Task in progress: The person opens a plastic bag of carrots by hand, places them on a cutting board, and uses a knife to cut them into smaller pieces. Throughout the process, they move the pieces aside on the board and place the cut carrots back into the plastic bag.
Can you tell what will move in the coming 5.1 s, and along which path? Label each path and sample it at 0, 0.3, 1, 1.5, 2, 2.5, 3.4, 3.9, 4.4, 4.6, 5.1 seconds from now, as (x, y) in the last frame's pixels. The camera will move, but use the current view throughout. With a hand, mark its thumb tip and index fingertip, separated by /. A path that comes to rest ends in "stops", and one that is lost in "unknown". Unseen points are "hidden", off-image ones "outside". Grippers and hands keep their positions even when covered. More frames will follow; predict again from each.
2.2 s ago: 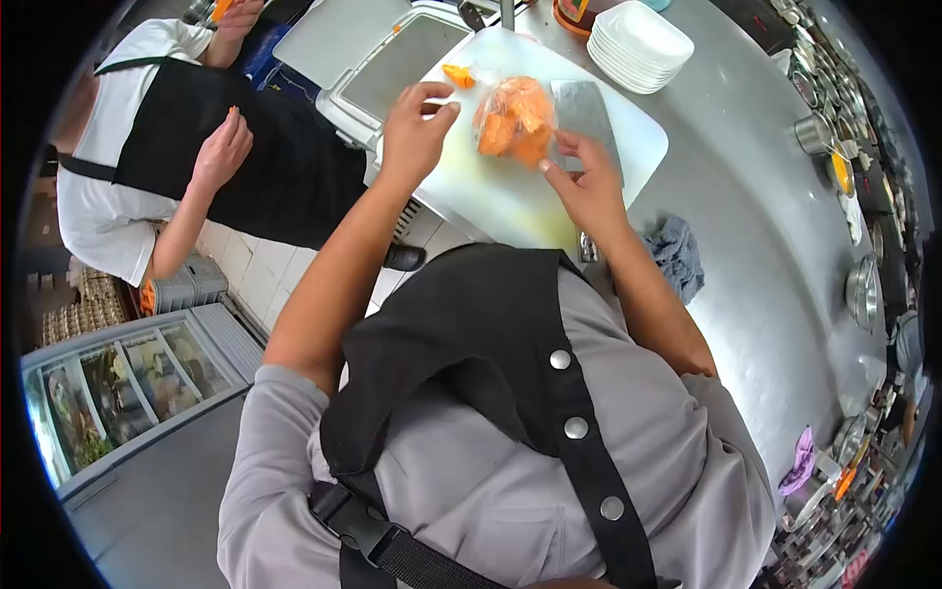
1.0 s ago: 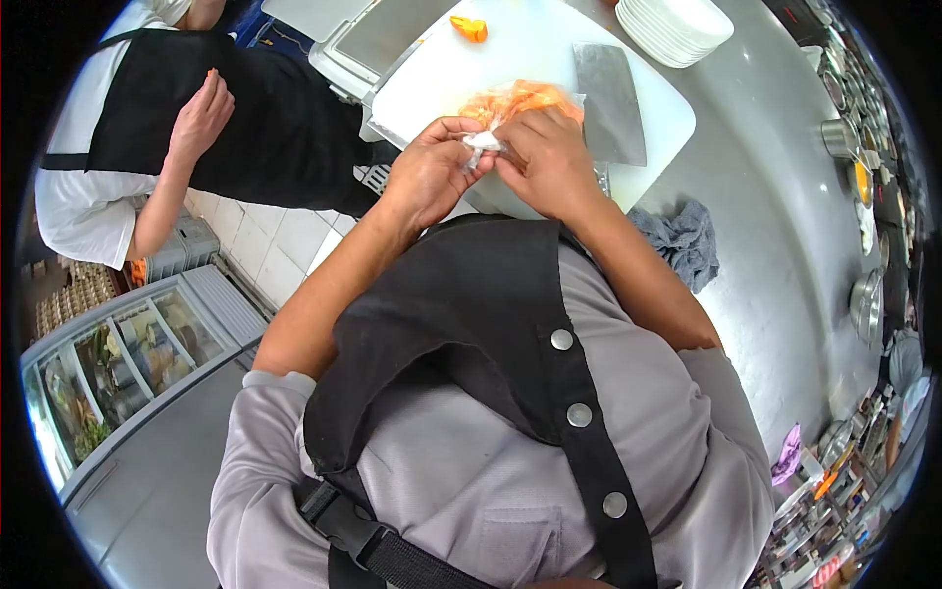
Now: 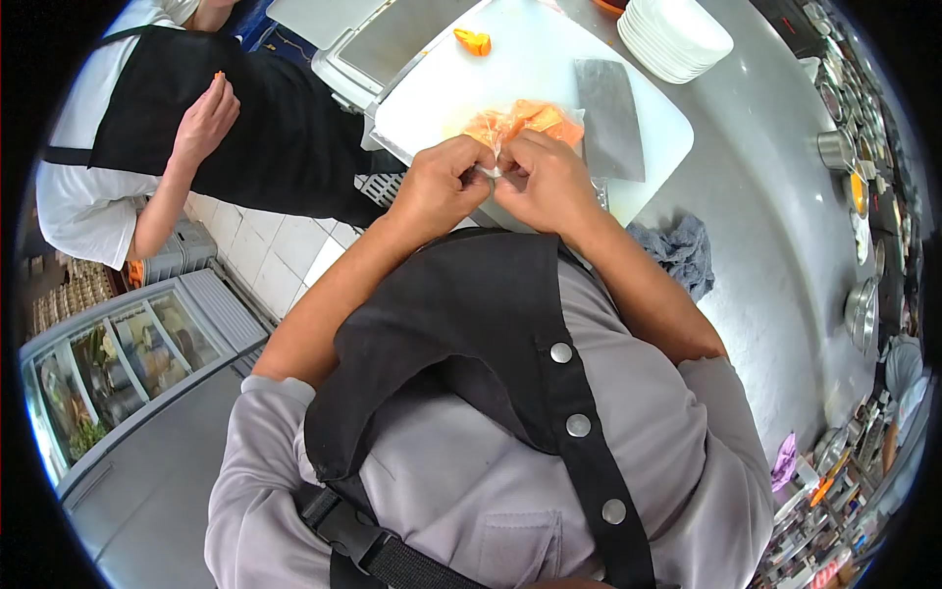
clear plastic bag of carrots: (518, 128) (518, 129) (520, 133) (518, 135) (506, 129) (503, 129) (512, 132) (508, 150) (505, 161) (497, 130) (495, 130)
left hand: (477, 175)/(481, 166) (484, 184)/(486, 173) (490, 185)/(492, 177) (492, 194)/(492, 181) (482, 175)/(482, 162) (482, 172)/(479, 162) (472, 151)/(462, 139) (466, 150)/(467, 101) (460, 112)/(461, 140) (420, 104)/(424, 124) (445, 103)/(438, 102)
right hand: (504, 179)/(511, 172) (513, 172)/(521, 166) (517, 181)/(524, 177) (515, 179)/(522, 176) (515, 164)/(511, 164) (500, 150)/(499, 143) (489, 153)/(492, 152) (535, 135)/(529, 131) (516, 168)/(525, 145) (554, 87)/(550, 77) (555, 74)/(551, 71)

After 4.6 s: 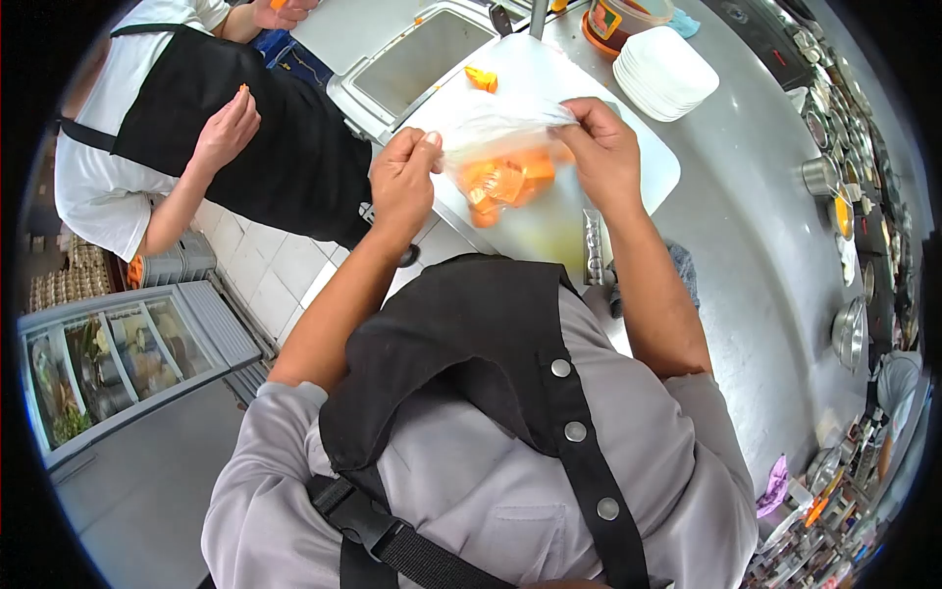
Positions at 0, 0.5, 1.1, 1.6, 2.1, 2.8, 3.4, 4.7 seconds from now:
clear plastic bag of carrots: (502, 162) (500, 162) (496, 196) (507, 165) (510, 176) (489, 175) (499, 171) (506, 185)
large grooved carrot block: hidden hidden hidden hidden hidden hidden (511, 167) (559, 124)
left hand: (435, 135)/(437, 153) (458, 136)/(452, 134) (496, 100)/(501, 101) (537, 222)/(536, 200) (472, 157)/(460, 138) (445, 166)/(446, 142) (474, 187)/(484, 165) (494, 205)/(453, 149)
right hand: (554, 125)/(550, 116) (555, 113)/(552, 111) (484, 140)/(487, 114) (525, 201)/(530, 166) (556, 195)/(549, 175) (538, 197)/(521, 188) (535, 172)/(533, 146) (545, 159)/(557, 102)

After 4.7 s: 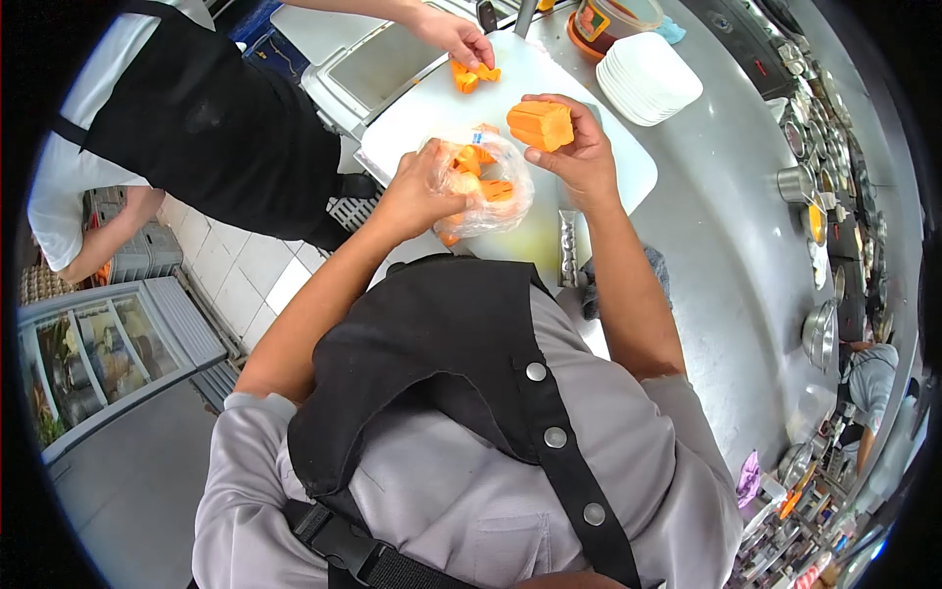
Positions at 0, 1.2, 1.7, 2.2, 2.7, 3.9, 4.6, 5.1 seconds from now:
clear plastic bag of carrots: (480, 184) (477, 166) stops
large grooved carrot block: (540, 124) (512, 89) (519, 88) (515, 101) (521, 108) (530, 113) stops
left hand: (468, 204)/(428, 145) (458, 174)/(427, 131) stops
right hand: (523, 158)/(540, 101) (513, 113)/(531, 83) (511, 113)/(521, 78) (510, 120)/(515, 78) (510, 121)/(525, 78) (521, 131)/(528, 88) (521, 135)/(529, 95) (535, 138)/(536, 110)

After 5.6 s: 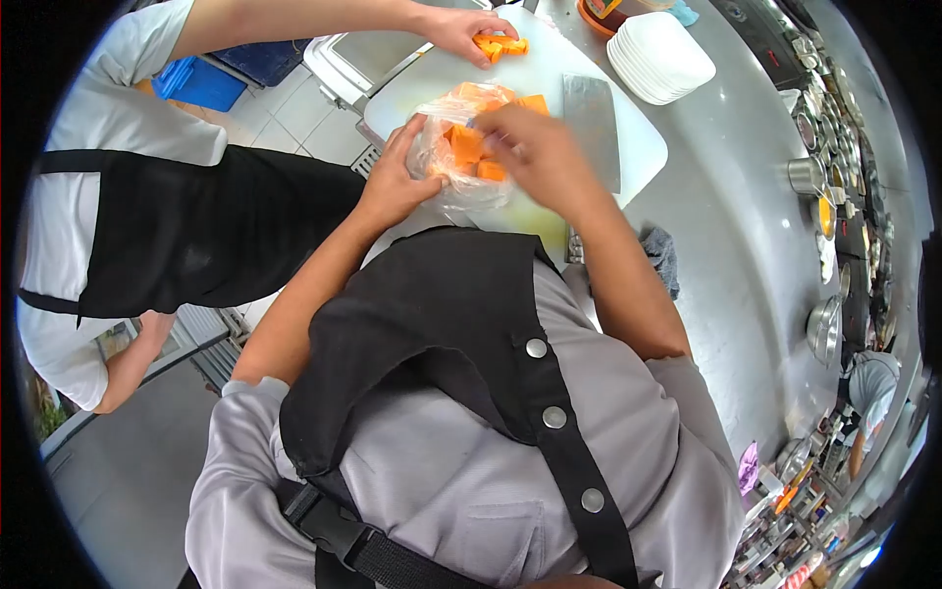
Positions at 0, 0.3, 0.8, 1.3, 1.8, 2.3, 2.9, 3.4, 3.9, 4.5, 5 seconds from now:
clear plastic bag of carrots: (465, 147) (462, 117) (459, 121) (454, 124) (451, 146) (450, 165) (478, 168) (488, 171) (491, 186) (487, 179) (484, 173)
squarish carrot block: (467, 143) (467, 113) (469, 105) (515, 96) (504, 105) (476, 157) (514, 184) (534, 157) (524, 160) (517, 170) (511, 178)
small round carrot piece: hidden hidden hidden hidden hidden hidden hidden hidden hidden (410, 49) (393, 27)
left hand: (440, 179)/(422, 117) (431, 144)/(420, 99) (435, 147)/(426, 105) (431, 150)/(441, 111) (442, 187)/(460, 169) (434, 208)/(442, 199) (460, 183)/(453, 158) (462, 206)/(461, 189) (476, 191)/(482, 170) (647, 168)/(635, 171) (628, 74)/(627, 80)
right hand: (495, 137)/(498, 105) (475, 138)/(485, 101) (460, 122)/(485, 100) (497, 113)/(519, 80) (489, 120)/(509, 89) (473, 180)/(479, 142) (504, 208)/(514, 175) (519, 166)/(525, 150) (506, 175)/(519, 139) (499, 191)/(512, 150) (504, 197)/(516, 161)

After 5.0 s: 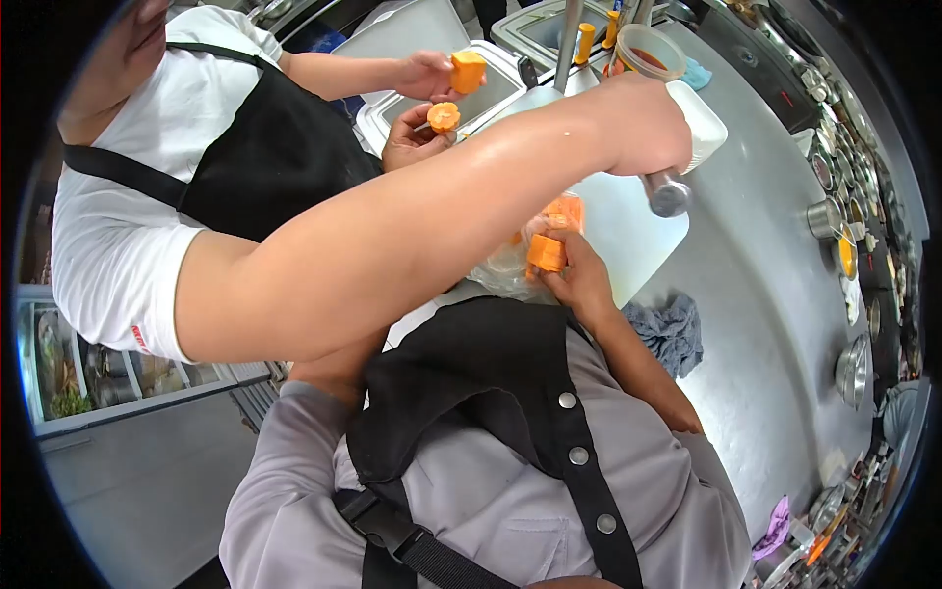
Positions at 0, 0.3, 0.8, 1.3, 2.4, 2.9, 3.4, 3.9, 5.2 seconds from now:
clear plastic bag of carrots: (523, 247) (513, 241) (517, 242) (516, 244) (613, 304) (600, 312) (571, 308) (592, 297) (582, 291)
squarish carrot block: (546, 252) (545, 253) (547, 251) (549, 250) (652, 308) (659, 300) (600, 312) (630, 275) (613, 293)
small round carrot piece: (443, 116) (453, 128) (464, 141) (468, 156) (591, 287) (547, 261) (511, 278) (585, 297) (567, 280)
left hand: (640, 154)/(640, 159) (594, 138)/(592, 138) (459, 153)/(453, 129) (469, 171)/(460, 144) (592, 302)/(588, 272) (565, 280)/(545, 251) (531, 290)/(501, 269) (581, 312)/(588, 281) (556, 290)/(556, 253)
right hand: (541, 269)/(551, 237) (538, 270)/(552, 237) (540, 268)/(552, 235) (540, 268)/(553, 236) (638, 311)/(644, 298) (645, 308)/(644, 287) (583, 333)/(588, 297) (616, 284)/(615, 265) (602, 309)/(609, 272)

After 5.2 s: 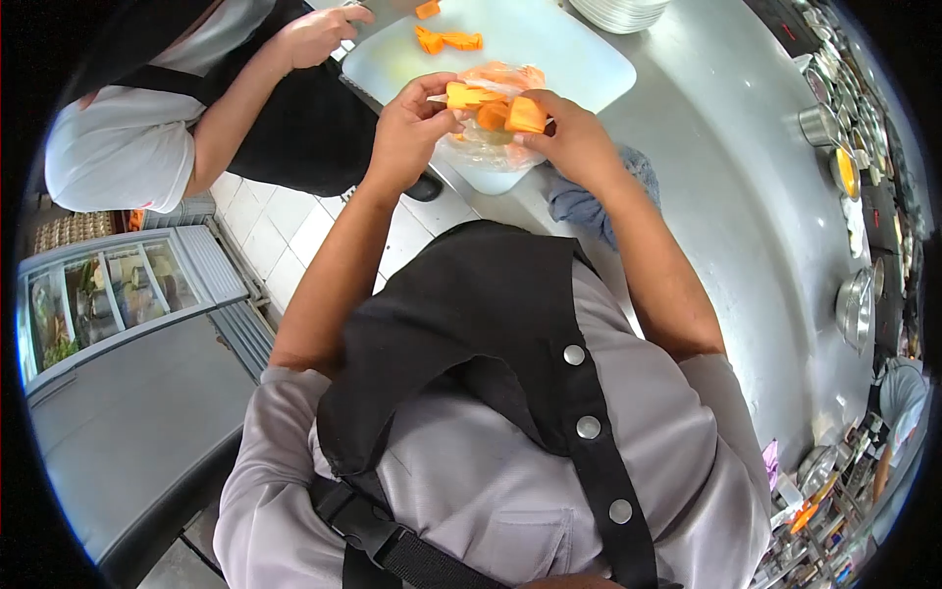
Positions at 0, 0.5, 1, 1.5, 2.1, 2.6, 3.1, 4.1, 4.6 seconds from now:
squarish carrot block: (527, 116) (508, 122) (506, 124) (508, 124) (507, 126) (519, 134) stops
carved carrot wedge: (467, 97) (416, 85) (416, 78) (424, 74) stops
left hand: (458, 113)/(458, 80) (401, 96)/(390, 77) (425, 81)/(405, 71) (406, 75)/(398, 69) (408, 96)/(404, 78) (478, 163)/(482, 147) (497, 174)/(497, 146) (458, 137)/(457, 112) (450, 143)/(452, 121)
right hand: (519, 137)/(529, 103) (517, 143)/(516, 109) (516, 145)/(515, 113) (518, 145)/(517, 113) (519, 146)/(520, 113) (531, 180)/(539, 154) (530, 192)/(532, 183) (526, 184)/(527, 167) (523, 153)/(522, 142)

